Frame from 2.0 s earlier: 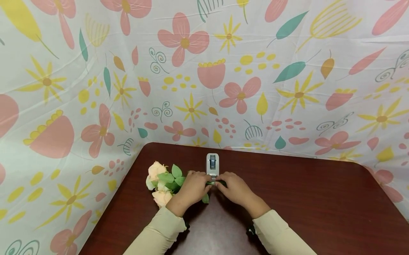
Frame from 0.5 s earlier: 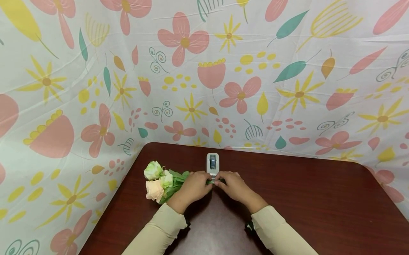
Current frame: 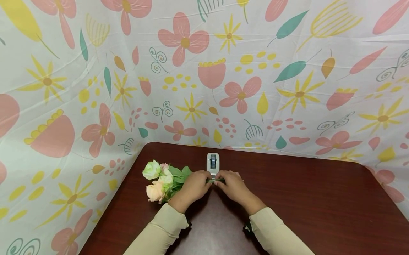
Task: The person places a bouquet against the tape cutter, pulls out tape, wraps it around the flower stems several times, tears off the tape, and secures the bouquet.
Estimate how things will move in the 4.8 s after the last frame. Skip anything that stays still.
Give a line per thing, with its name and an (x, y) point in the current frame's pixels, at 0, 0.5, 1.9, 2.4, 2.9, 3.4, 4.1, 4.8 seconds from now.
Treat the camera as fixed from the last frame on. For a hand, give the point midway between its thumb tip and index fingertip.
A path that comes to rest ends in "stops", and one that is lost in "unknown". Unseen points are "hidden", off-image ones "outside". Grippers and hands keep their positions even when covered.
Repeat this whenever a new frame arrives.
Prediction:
bouquet of pastel roses: (174, 182) (174, 183) (172, 190) (172, 189) (172, 189) (171, 190) (172, 190) (175, 185)
right hand: (221, 182) (221, 182) (223, 190) (223, 190) (222, 191) (222, 191) (223, 189) (222, 184)

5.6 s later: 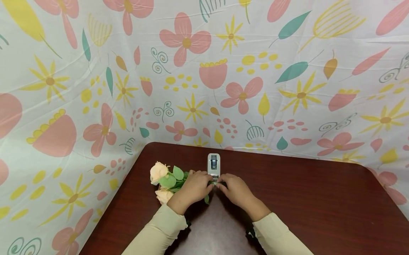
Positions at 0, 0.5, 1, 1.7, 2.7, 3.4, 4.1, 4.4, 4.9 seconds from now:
right hand: (224, 185) (223, 184) (222, 181) (221, 182) (221, 175) stops

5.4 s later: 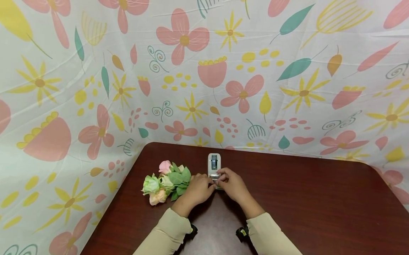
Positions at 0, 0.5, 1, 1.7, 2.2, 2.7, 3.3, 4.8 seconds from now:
bouquet of pastel roses: (176, 181) (176, 181) (178, 175) (194, 146) (196, 135) (191, 137) (193, 136) (191, 145)
left hand: (222, 187) (224, 184) (224, 186) (220, 165) (226, 166) (220, 169) (222, 169) (221, 165)
right hand: (223, 177) (226, 176) (227, 192) (230, 177) (227, 174) (223, 178) (223, 182) (222, 178)

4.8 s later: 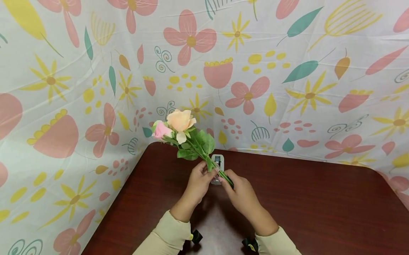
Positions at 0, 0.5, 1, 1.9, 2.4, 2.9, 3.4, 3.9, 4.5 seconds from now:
bouquet of pastel roses: (195, 145) (195, 143) (193, 144) (194, 140) (207, 142) (235, 153) (247, 159) (248, 170) (249, 176)
left hand: (225, 166) (225, 165) (225, 165) (227, 167) (231, 175) (241, 190) (248, 196) (250, 203) (251, 209)
right hand: (226, 179) (228, 180) (227, 179) (225, 179) (236, 166) (249, 159) (255, 157) (258, 162) (260, 173)

